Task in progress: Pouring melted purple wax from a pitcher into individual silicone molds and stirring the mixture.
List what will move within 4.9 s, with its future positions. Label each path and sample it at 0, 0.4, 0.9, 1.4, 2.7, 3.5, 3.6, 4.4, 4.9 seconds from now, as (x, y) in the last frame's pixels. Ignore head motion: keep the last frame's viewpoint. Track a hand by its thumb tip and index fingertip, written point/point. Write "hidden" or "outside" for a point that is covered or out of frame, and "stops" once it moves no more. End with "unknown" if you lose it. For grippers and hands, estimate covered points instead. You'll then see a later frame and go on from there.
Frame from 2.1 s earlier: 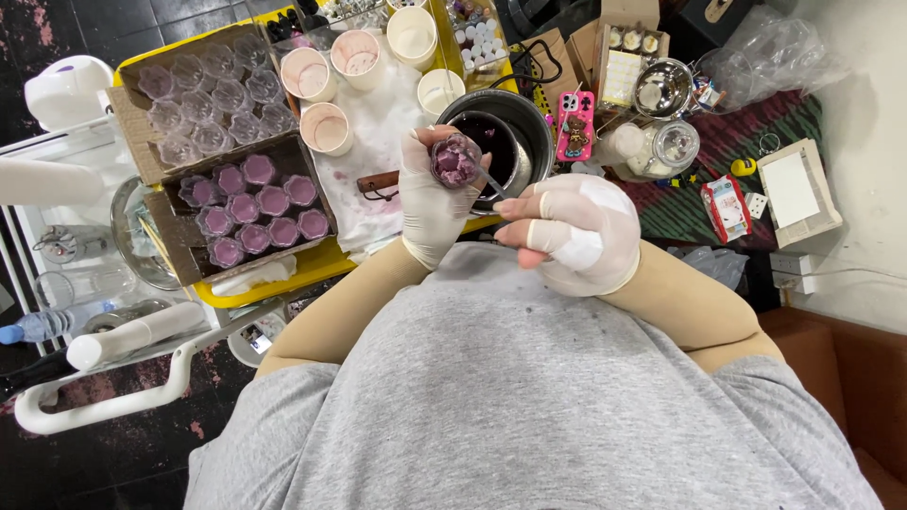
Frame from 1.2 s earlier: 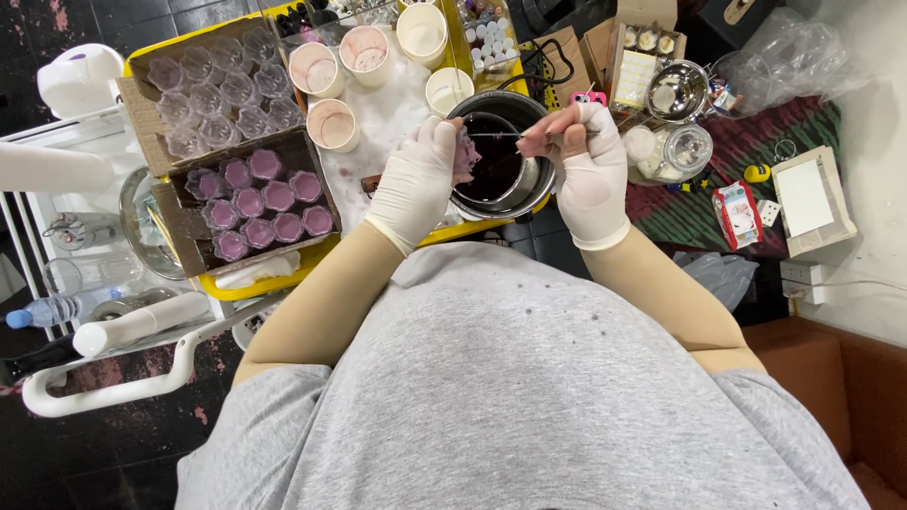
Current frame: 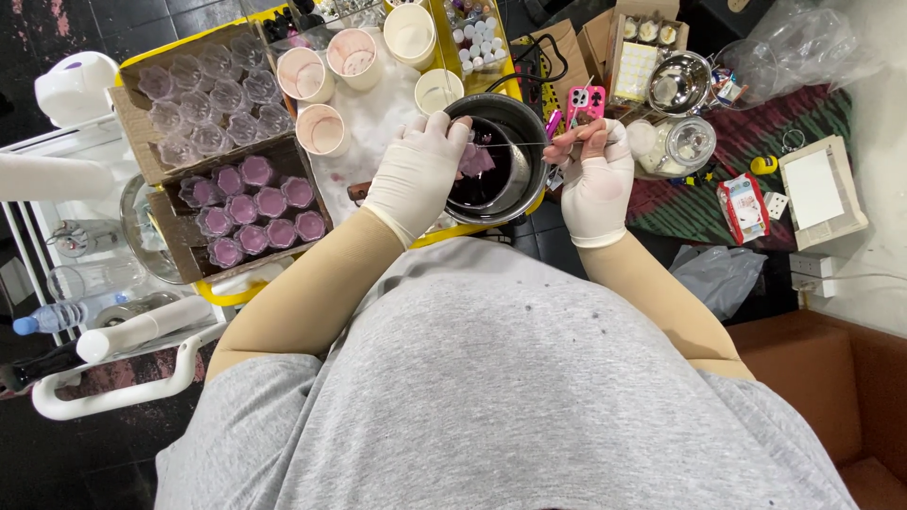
clear flower-shaped mold cup: (465, 152) (463, 147) (456, 145) (466, 162) (467, 166) (467, 148) (464, 144) (452, 138) (449, 145)
thin metal spatula: (524, 144) (525, 143) (522, 152) (508, 178) (513, 174) (533, 152) (538, 150) (546, 149) (534, 151)
left hand: (455, 169)/(464, 120) (455, 166)/(462, 118) (455, 165)/(452, 123) (484, 180)/(473, 130) (475, 164)/(466, 135) (449, 157)/(454, 116) (445, 157)/(452, 114) (446, 158)/(440, 104) (456, 171)/(439, 116)
right hand: (604, 132)/(587, 135) (609, 135)/(591, 138) (614, 180)/(590, 168) (545, 253)/(533, 219) (596, 174)/(576, 186) (651, 134)/(612, 149) (655, 138)/(615, 150) (621, 176)/(600, 174) (617, 143)/(595, 145)

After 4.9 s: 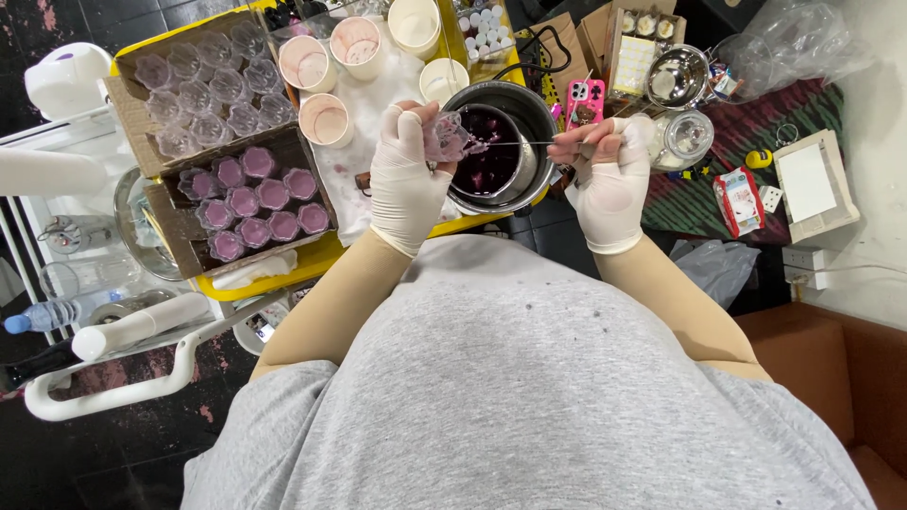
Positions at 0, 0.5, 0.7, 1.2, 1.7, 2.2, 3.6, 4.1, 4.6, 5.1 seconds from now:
clear flower-shaped mold cup: (444, 137) (430, 139) (430, 138) (430, 134) (429, 144) (424, 149) (424, 157) (426, 159) stops
thin metal spatula: (530, 143) (529, 143) (529, 145) (503, 170) (512, 184) (509, 143) (526, 136) (532, 145) (520, 123) (525, 124)
left hand: (451, 164)/(433, 107) (434, 158)/(420, 111) (436, 155)/(424, 110) (455, 161)/(425, 95) (451, 185)/(419, 96) (436, 161)/(416, 102) (382, 161)/(421, 115) (386, 163)/(426, 118) (386, 164)/(424, 121) (383, 165)/(418, 123)
right hand: (615, 135)/(592, 137) (621, 122)/(601, 122) (618, 119)/(598, 118) (527, 182)/(525, 181) (529, 181)/(533, 180) (524, 160)/(528, 158) (597, 129)/(583, 130) (581, 122)/(566, 129) (564, 142)/(556, 140) (563, 135)/(555, 134)

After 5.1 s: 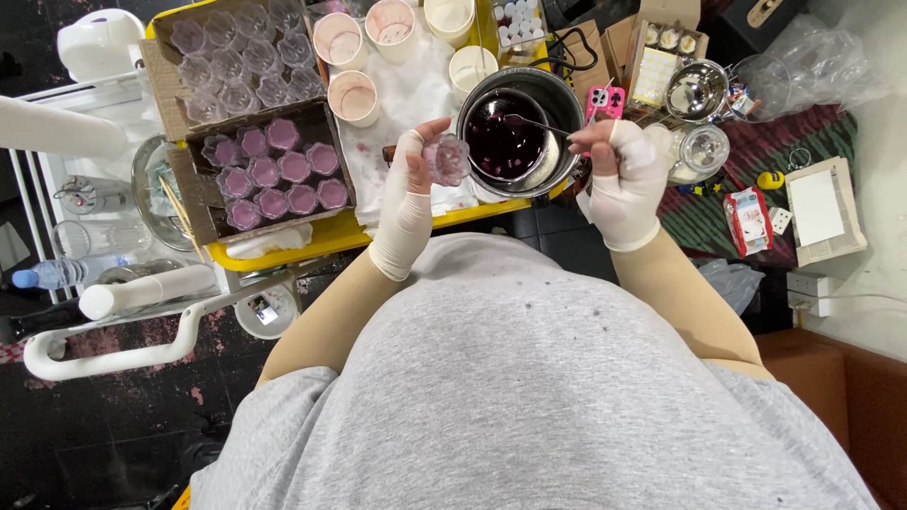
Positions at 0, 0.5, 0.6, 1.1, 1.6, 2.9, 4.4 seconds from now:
thin metal spatula: (553, 129) (547, 151) (546, 151) (554, 131) (568, 131) (553, 140) (573, 123)
left hand: (413, 157)/(447, 119) (411, 158)/(443, 119) (412, 158)/(445, 120) (428, 148)/(455, 125) (441, 146)/(459, 117) stops
right hand: (591, 142)/(581, 141) (557, 154)/(563, 151) (557, 152)/(558, 150) (592, 152)/(585, 140) (649, 116)/(632, 111) (643, 111)/(627, 101) (674, 97)/(659, 83)

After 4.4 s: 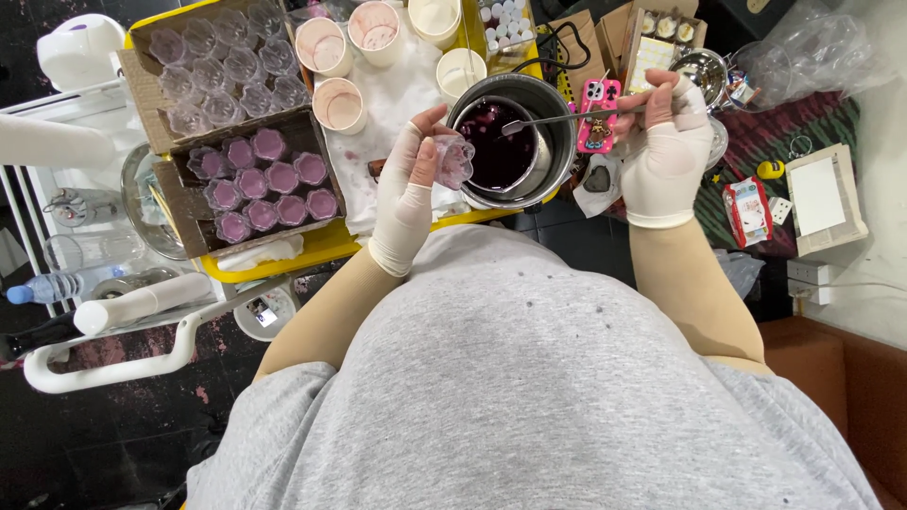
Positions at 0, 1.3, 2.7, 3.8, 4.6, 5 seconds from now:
clear flower-shaped mold cup: (452, 160) (477, 150) (482, 160) (489, 126) (483, 126) (469, 120)
thin metal spatula: (565, 118) (516, 193) (527, 183) (526, 155) (518, 160) (514, 163)
left hand: (431, 142)/(445, 107) (447, 122)/(474, 110) (455, 131)/(474, 120) (484, 92)/(490, 86) (475, 94)/(481, 87) (460, 87)/(467, 75)
right hand: (667, 89)/(651, 75) (541, 295)/(557, 252) (550, 254)/(570, 229) (567, 204)/(569, 185) (574, 215)/(566, 191) (556, 220)/(559, 199)

